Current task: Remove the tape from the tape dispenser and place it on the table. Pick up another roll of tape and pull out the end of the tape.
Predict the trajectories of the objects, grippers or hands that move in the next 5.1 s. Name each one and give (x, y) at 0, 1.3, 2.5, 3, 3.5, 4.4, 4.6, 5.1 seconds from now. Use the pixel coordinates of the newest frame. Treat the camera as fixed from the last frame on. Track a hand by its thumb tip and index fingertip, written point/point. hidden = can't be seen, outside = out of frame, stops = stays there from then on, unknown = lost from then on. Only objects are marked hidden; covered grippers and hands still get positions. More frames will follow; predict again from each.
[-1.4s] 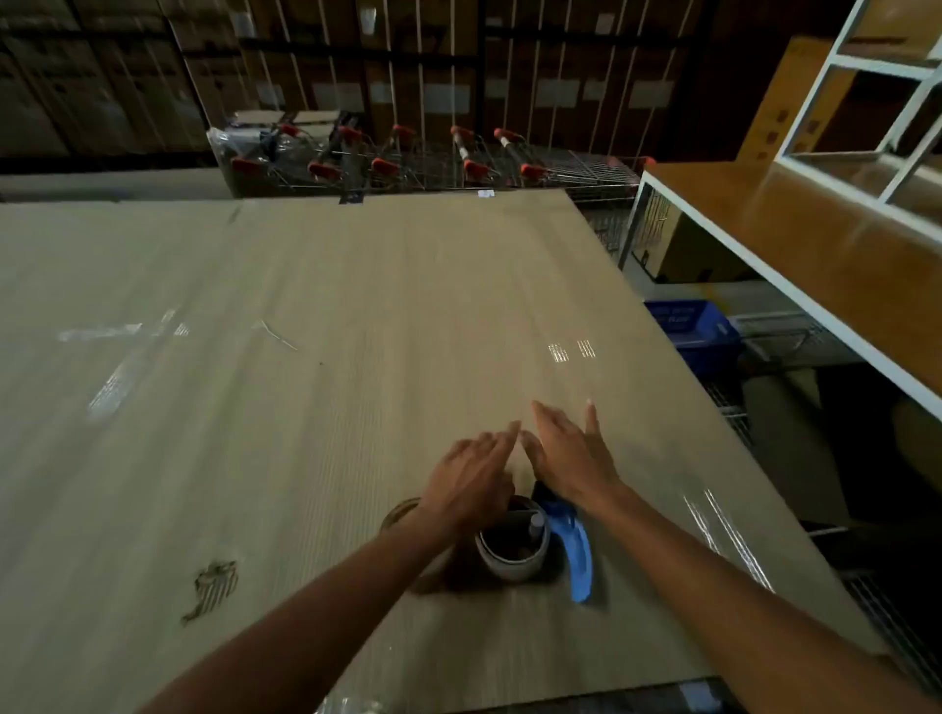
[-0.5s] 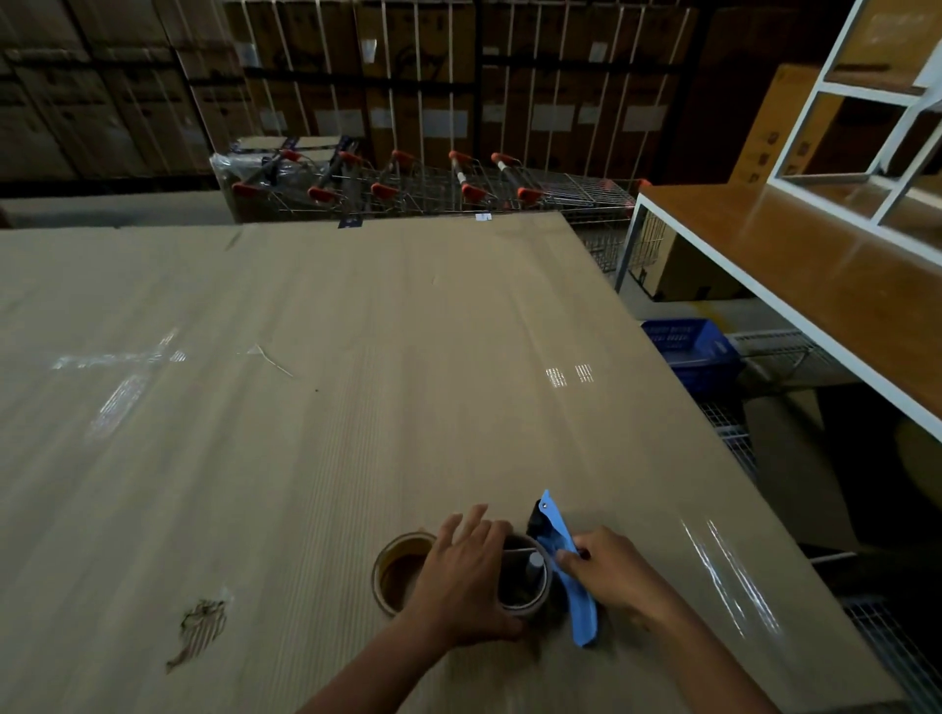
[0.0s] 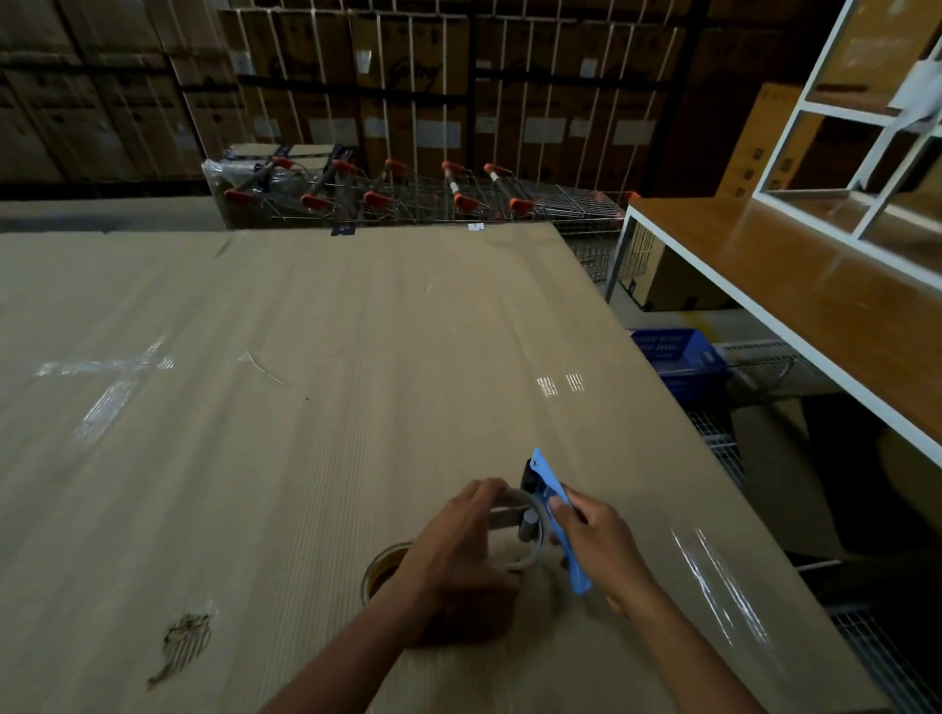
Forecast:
blue tape dispenser: (548, 518) (533, 463) (532, 475) (524, 490) (518, 514) (516, 529) (515, 530) (495, 552)
whitish used-up tape roll: (509, 530) (490, 432) (469, 444) (462, 453) stops
left hand: (522, 575)/(519, 494) (504, 464)/(492, 391) (483, 475)/(464, 441) (450, 495)/(423, 454) (404, 596)/(381, 500) (401, 661)/(399, 516) (404, 656)/(402, 522) (427, 623)/(386, 501)
right hand: (553, 499)/(539, 488) (541, 431)/(521, 435) (547, 446)/(529, 458) (540, 453)/(525, 456) (543, 481)/(531, 498) (543, 502)/(552, 513) (536, 504)/(552, 490) (404, 628)/(433, 513)

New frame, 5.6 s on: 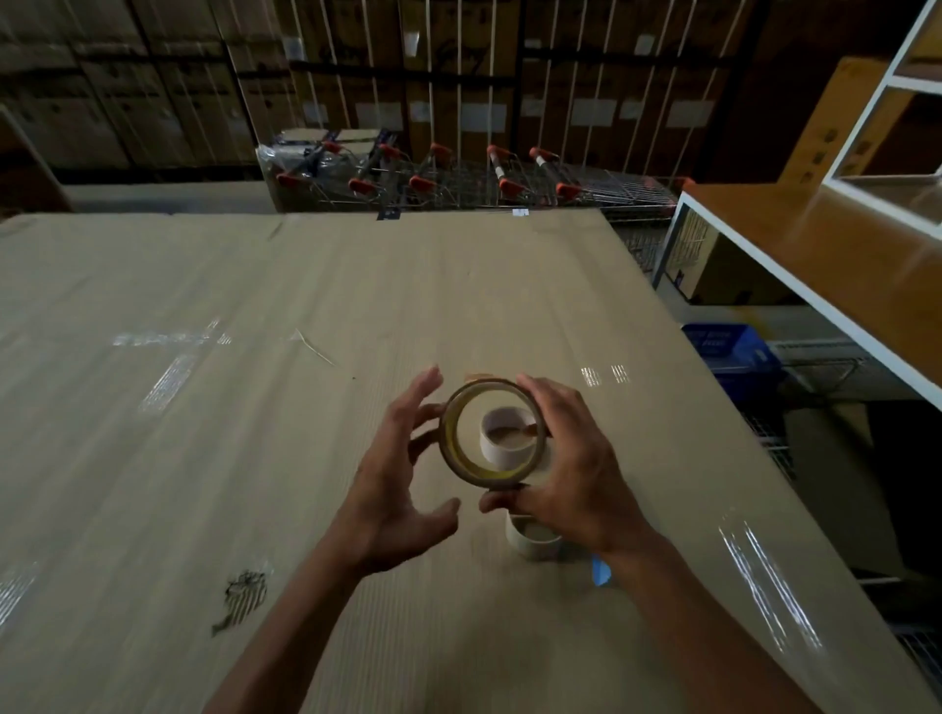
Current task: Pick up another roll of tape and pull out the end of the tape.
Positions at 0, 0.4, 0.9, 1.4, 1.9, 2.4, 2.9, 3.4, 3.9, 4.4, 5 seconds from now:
blue tape dispenser: (556, 539) (556, 539) (556, 539) (556, 539) (556, 539) (556, 539) (576, 511) (573, 466) (579, 437) (574, 418) (568, 416)
brown tape roll: (492, 433) (497, 469) (505, 455) (523, 481) (561, 513) (534, 483) (484, 446) (509, 446) (522, 437) (512, 420) (505, 453)
left hand: (469, 498)/(434, 373) (447, 416)/(468, 394) (465, 388)/(476, 383) (476, 375)/(481, 390) (459, 375)/(487, 373) (513, 467)/(489, 460) (453, 428)/(451, 422) (479, 420)/(478, 411) (495, 403)/(493, 399) (491, 406)/(473, 400) (508, 432)/(547, 422)
right hand: (473, 508)/(517, 378) (506, 541)/(498, 402) (520, 530)/(511, 390) (558, 534)/(515, 404) (591, 548)/(535, 445) (552, 546)/(541, 431) (578, 532)/(596, 530) (594, 483)/(610, 496) (590, 457)/(587, 465) (587, 443)/(600, 465) (560, 443)/(561, 408)

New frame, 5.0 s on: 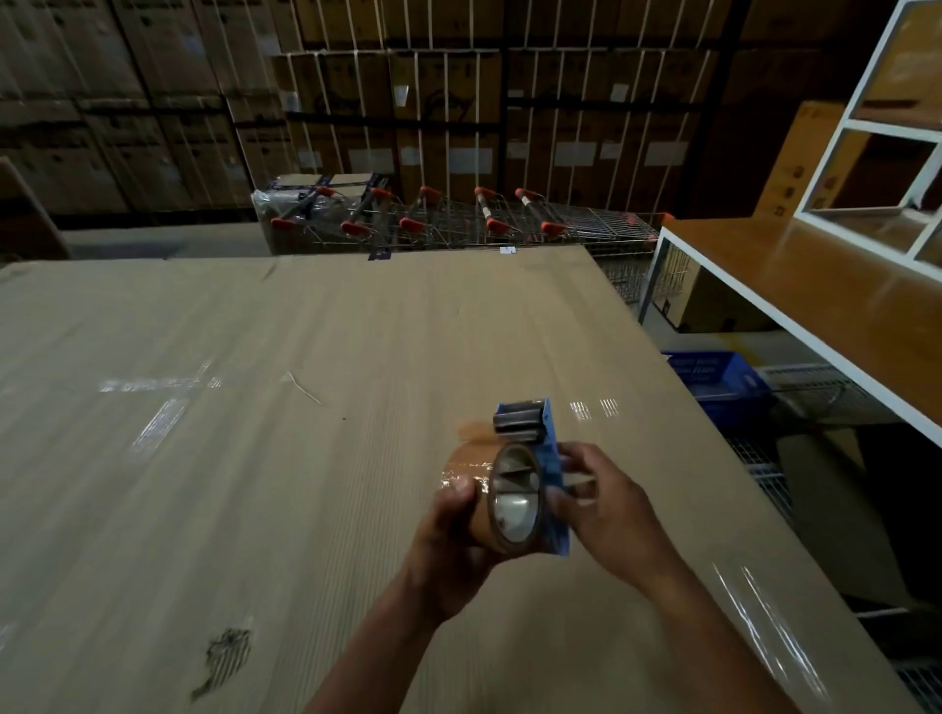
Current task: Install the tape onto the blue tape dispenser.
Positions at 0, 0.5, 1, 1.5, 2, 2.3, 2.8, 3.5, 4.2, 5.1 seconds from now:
blue tape dispenser: (542, 471) (536, 453) (532, 473) (527, 493) (519, 497) (532, 521) (582, 565) (521, 517) (540, 541) (516, 516)
brown tape roll: (493, 498) (543, 515) (566, 531) (567, 543) (559, 549) (562, 541) (555, 576) (556, 564) (576, 613) (565, 602)
left hand: (492, 478)/(533, 464) (525, 489)/(508, 427) (559, 517)/(549, 466) (572, 545)/(548, 461) (584, 593)/(540, 450) (576, 541)/(542, 473) (584, 544)/(580, 506) (577, 595)/(545, 486) (577, 619)/(558, 537) (580, 644)/(527, 504)
right hand: (547, 485)/(548, 449) (536, 461)/(537, 454) (546, 458)/(544, 462) (552, 447)/(561, 451) (558, 424)/(566, 430) (554, 417)/(562, 426) (546, 448)/(556, 456) (609, 404)/(609, 413) (631, 406)/(633, 412) (620, 469)/(619, 477)

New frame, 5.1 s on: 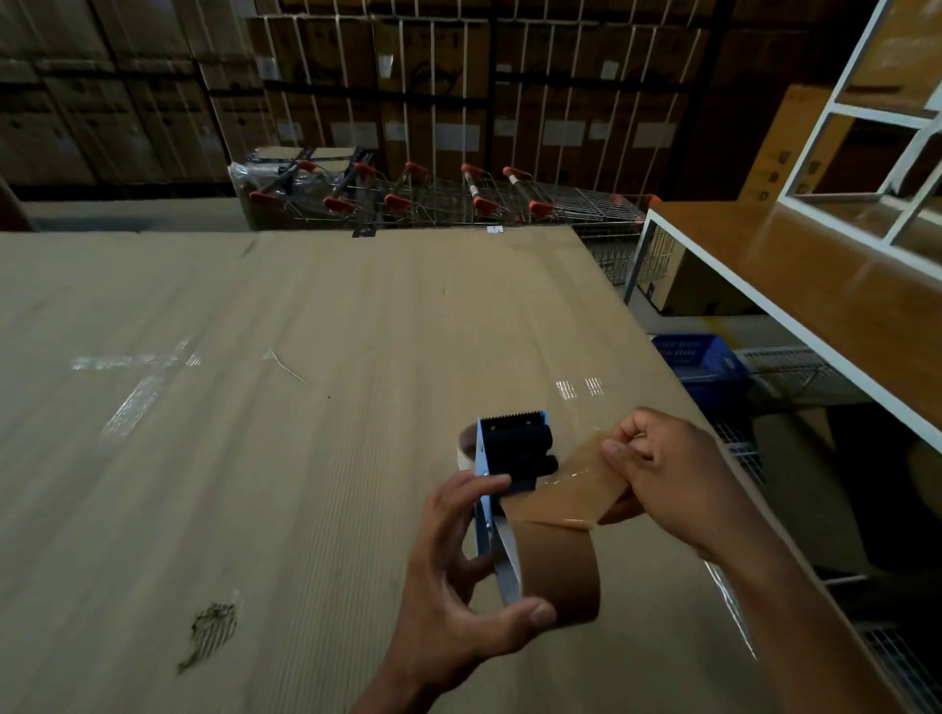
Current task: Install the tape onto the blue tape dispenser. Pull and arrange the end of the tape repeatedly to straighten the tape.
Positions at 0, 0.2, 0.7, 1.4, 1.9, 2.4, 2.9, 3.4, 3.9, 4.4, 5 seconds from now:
blue tape dispenser: (503, 486) (506, 483) (493, 477) (504, 484) (514, 506) (507, 550) (482, 531) (429, 622) (436, 638) stops
brown tape roll: (551, 570) (553, 566) (546, 554) (552, 567) (558, 593) (482, 607) (496, 585) (459, 598) stops
left hand: (566, 608)/(515, 476) (570, 609)/(516, 474) (561, 605)/(513, 468) (566, 608)/(513, 467) (564, 634)/(521, 490) (479, 585)/(493, 542) (494, 571)/(494, 522) (478, 565)/(491, 562) (536, 487)/(538, 490) stops
right hand: (606, 442)/(605, 450) (596, 434)/(597, 442) (584, 426)/(587, 436) (570, 402)/(577, 402) (589, 438)/(586, 435) (578, 565)/(570, 559) (576, 444)/(558, 440) (567, 488)/(552, 478) (550, 472)/(543, 458) (554, 469)/(541, 443) (542, 456)/(548, 460)

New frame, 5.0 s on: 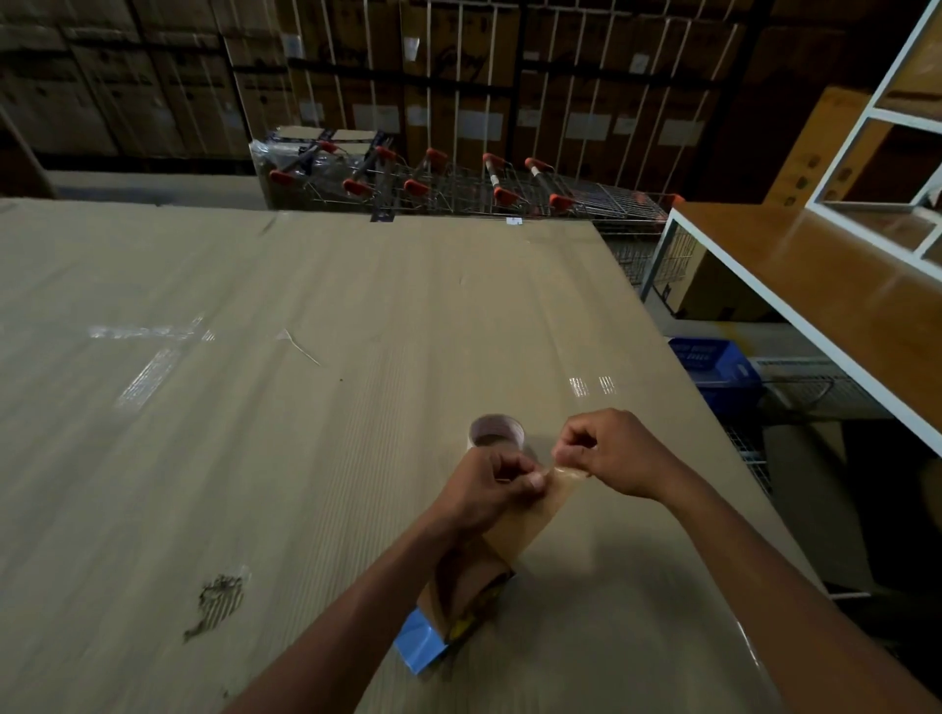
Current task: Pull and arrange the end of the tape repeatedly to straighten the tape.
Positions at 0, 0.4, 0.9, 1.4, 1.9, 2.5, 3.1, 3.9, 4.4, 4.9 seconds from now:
blue tape dispenser: (440, 623) (440, 623) (440, 623) (440, 623) (437, 635) (453, 644) (503, 485) (508, 407) (533, 456) (555, 467)
brown tape roll: (465, 584) (466, 593) (469, 595) (468, 600) (460, 608) (489, 653) (525, 523) (540, 481) (583, 521) (573, 475)
left hand: (543, 478)/(550, 480) (558, 508)/(551, 495) (555, 509)/(551, 498) (557, 508)/(553, 472) (506, 566)/(491, 549) (517, 641)/(481, 571) (545, 530)/(519, 428) (557, 487)/(520, 357) (597, 468)/(574, 425) (570, 433)/(569, 430)
right hand: (555, 452)/(561, 457) (563, 450)/(573, 461) (591, 410)/(565, 451) (563, 505)/(547, 489) (546, 501)/(545, 473) (502, 528)/(499, 568) (547, 414)/(525, 430) (584, 358)/(572, 371) (578, 358)/(567, 364) (578, 360)/(567, 380)

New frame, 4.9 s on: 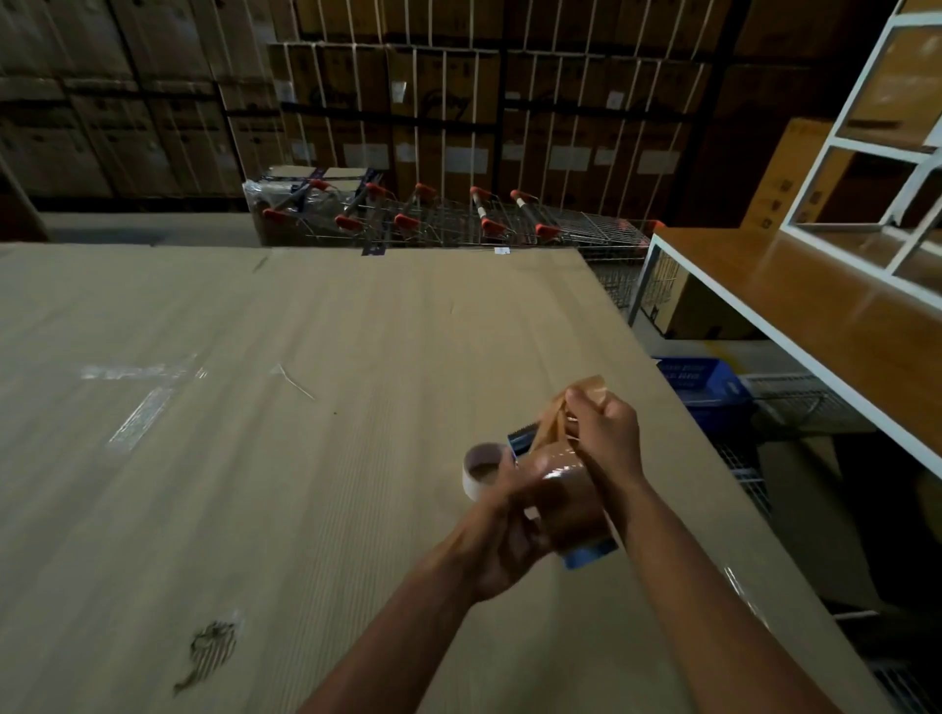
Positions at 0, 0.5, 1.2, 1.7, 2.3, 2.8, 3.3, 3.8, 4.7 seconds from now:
blue tape dispenser: (548, 493) (511, 448) (540, 516) (527, 569) (494, 585) (476, 577) stops
brown tape roll: (567, 501) (541, 504) (521, 467) (560, 550) (559, 539) (550, 547) (548, 542) (552, 532) (511, 542)
left hand: (561, 460)/(561, 456) (560, 541)/(530, 401) (525, 484)/(552, 516) (539, 603)/(532, 623) (568, 573)/(549, 481) (541, 572)/(555, 499) (566, 482)/(556, 497) (575, 462)/(565, 481) (531, 514)/(533, 487)
right hand: (567, 387)/(557, 407) (614, 389)/(604, 386) (544, 455)/(543, 459) (556, 454)/(557, 462) (562, 464)/(553, 470) (598, 441)/(590, 444) (578, 410)/(571, 417) (620, 379)/(621, 392) (578, 425)/(582, 439)

